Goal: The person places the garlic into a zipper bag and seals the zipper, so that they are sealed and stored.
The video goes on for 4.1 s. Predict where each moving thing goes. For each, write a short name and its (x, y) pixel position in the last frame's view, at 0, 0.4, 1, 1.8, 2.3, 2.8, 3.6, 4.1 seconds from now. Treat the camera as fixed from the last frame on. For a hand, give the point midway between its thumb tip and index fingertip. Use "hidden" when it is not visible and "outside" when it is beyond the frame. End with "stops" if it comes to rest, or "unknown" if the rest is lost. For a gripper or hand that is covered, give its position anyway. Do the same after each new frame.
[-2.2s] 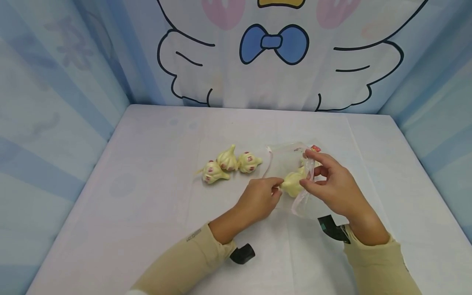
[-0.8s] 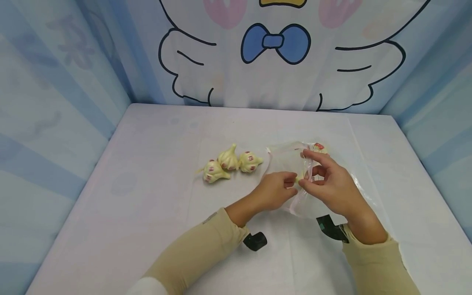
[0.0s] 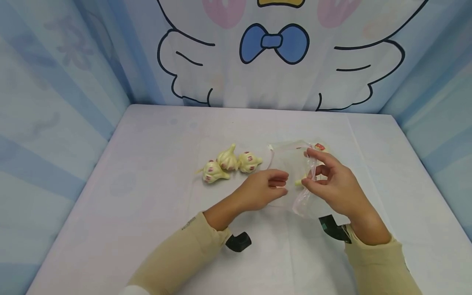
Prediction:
garlic bulb: (212, 172) (212, 172) (215, 170) (208, 170) (208, 173) (215, 178) (236, 178) (248, 179)
left hand: (288, 183) (259, 174) (225, 167) (213, 166) (215, 170) (219, 171) (227, 175) (235, 177)

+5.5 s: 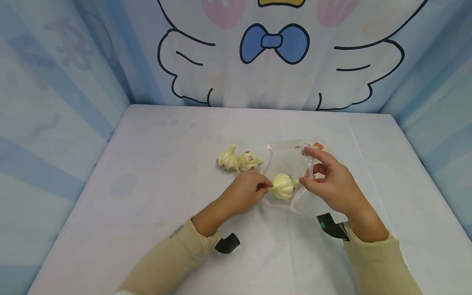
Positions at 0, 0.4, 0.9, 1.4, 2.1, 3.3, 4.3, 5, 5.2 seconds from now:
garlic bulb: (283, 186) (288, 185) (292, 182) (293, 181) (293, 181) (299, 176) (303, 178) stops
left hand: (271, 189) (278, 188) (281, 184) (283, 181) (282, 180) (292, 180) (297, 182) (280, 185) (263, 173)
right hand: (302, 163) (301, 163) (301, 164) (301, 163) (299, 163) (293, 167) (298, 163) (302, 163) (302, 162)

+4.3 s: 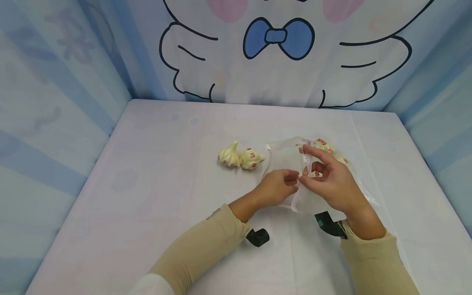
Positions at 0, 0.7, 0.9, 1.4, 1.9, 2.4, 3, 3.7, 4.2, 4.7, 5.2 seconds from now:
garlic bulb: (229, 156) (229, 156) (229, 156) (229, 156) (233, 158) (227, 158) (228, 155) (233, 156) (243, 161) (254, 173) (275, 181)
left hand: (299, 180) (282, 183) (265, 171) (241, 145) (238, 146) (228, 148) (221, 148) (221, 154) (226, 162) (239, 172) (261, 177)

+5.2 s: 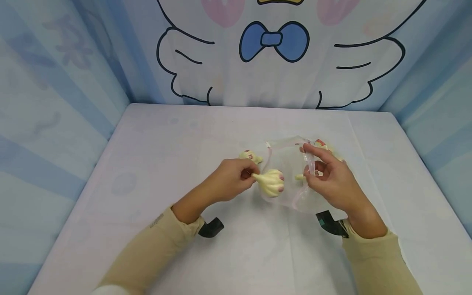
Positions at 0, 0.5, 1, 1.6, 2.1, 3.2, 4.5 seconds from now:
garlic bulb: (271, 182) (281, 186) (290, 182) (295, 179) (296, 180) (298, 183) (301, 180)
left hand: (258, 178) (272, 180) (282, 182) (286, 180) (288, 177) (292, 186) (255, 163)

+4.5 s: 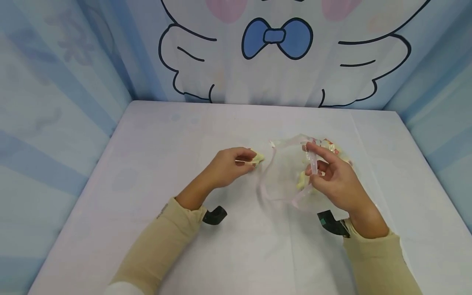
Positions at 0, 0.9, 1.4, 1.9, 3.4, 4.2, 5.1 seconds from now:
garlic bulb: (253, 158) (252, 159) (247, 158) (243, 159) (244, 165) (236, 172) (286, 176)
left hand: (257, 162) (258, 154) (248, 157) (247, 156) (240, 160) (228, 166) (278, 176)

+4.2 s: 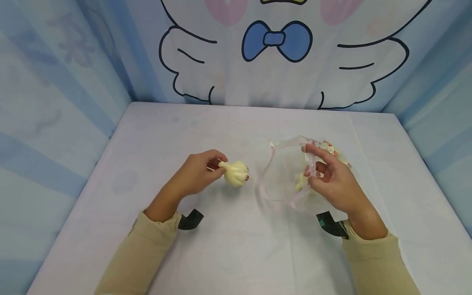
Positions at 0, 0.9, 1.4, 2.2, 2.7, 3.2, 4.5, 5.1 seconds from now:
garlic bulb: (237, 174) (286, 178) (295, 174) (290, 171) (294, 172) (297, 175) stops
left hand: (229, 167) (278, 178) (286, 175) (283, 174) (286, 172) (288, 175) (286, 179) (266, 147)

